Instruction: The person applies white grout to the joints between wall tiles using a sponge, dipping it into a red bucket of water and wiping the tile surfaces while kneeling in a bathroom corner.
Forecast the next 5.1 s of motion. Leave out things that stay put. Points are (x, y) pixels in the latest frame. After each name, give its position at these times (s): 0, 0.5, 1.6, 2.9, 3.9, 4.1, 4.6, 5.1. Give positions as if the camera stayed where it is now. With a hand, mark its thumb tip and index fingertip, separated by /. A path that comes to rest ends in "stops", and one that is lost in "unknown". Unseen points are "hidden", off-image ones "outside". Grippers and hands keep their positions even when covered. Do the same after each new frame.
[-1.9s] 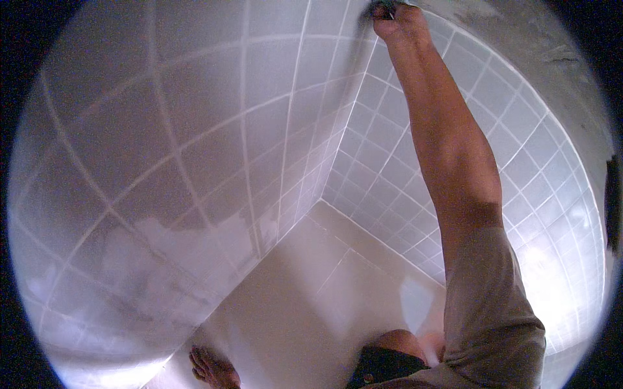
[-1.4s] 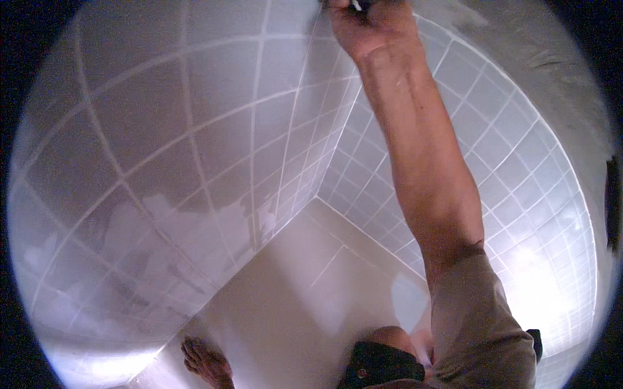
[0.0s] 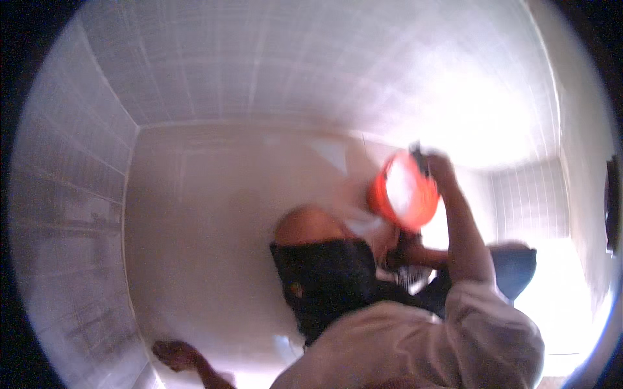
blue-green sponge: (420, 159) hidden (408, 171) hidden hidden hidden hidden hidden
right hand: (416, 151)/(415, 162) (391, 194)/(392, 190) (406, 171)/(407, 173) unknown

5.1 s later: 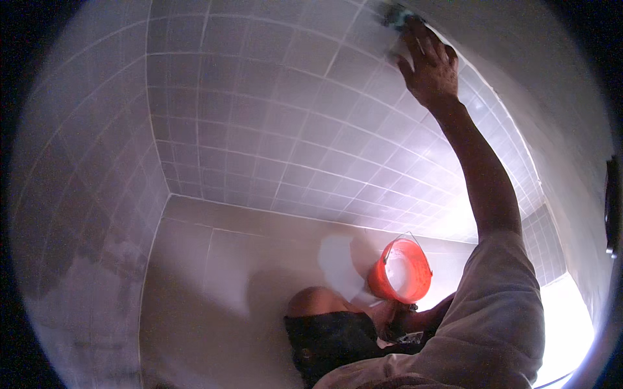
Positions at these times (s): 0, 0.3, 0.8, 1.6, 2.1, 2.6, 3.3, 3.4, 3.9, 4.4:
blue-green sponge: (397, 18) (473, 81) (477, 187) (386, 270) (419, 246) (419, 247) hidden hidden hidden hidden
red bucket: (401, 271) (401, 271) (401, 271) (401, 271) (401, 271) (401, 271) (400, 270) (394, 268) (280, 269) (201, 245)
left hand: (171, 387)/(155, 385) (172, 388)/(157, 385) (172, 387)/(162, 385) (160, 383)/(148, 380) (155, 388)/(144, 385) outside/(151, 388) (173, 385)/(156, 381) (172, 386)/(155, 381) (173, 386)/(156, 381) (175, 378)/(158, 374)
right hand: (400, 56)/(405, 25) (460, 102)/(473, 85) (482, 184)/(477, 188) (382, 269)/(380, 271) (419, 244)/(419, 248) (416, 242)/(415, 224) (442, 231)/(449, 229) (431, 228)/(440, 227) (331, 193)/(351, 187) (200, 185)/(213, 170)

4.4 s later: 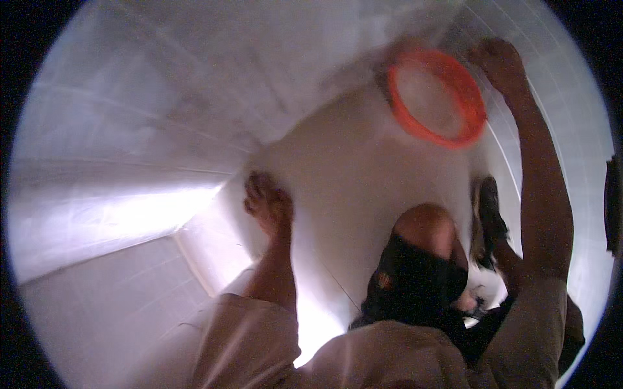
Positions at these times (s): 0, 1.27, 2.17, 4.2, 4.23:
red bucket: (435, 97) (409, 139) stops
left hand: (275, 191)/(261, 175) (291, 342)/(284, 345) (303, 354)/(309, 359) (302, 366)/(305, 376) (301, 367)/(305, 377)
right hand: (467, 53)/(483, 53) (420, 98)/(427, 90) (276, 114)/(268, 112) unknown

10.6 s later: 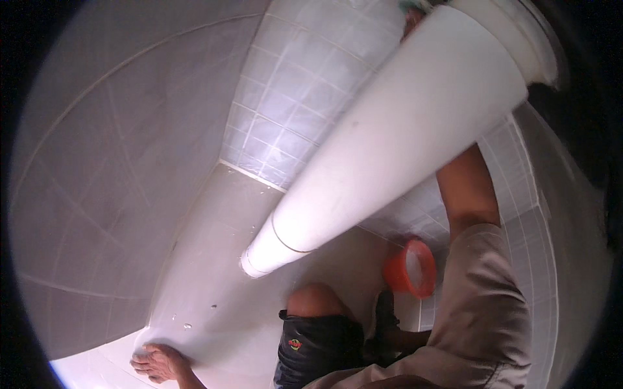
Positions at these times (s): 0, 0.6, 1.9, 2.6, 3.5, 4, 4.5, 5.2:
blue-green sponge: (413, 7) (296, 16) outside outside outside outside outside outside
right hand: (407, 22)/(413, 12) (307, 22)/(302, 18) outside outside outside outside outside outside

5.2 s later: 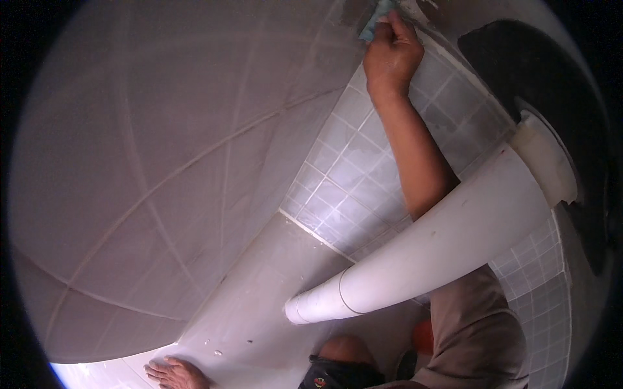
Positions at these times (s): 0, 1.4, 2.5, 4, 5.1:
blue-green sponge: (376, 21) (331, 334) outside hidden hidden
right hand: (381, 17)/(379, 4) (334, 335)/(333, 316) outside unknown

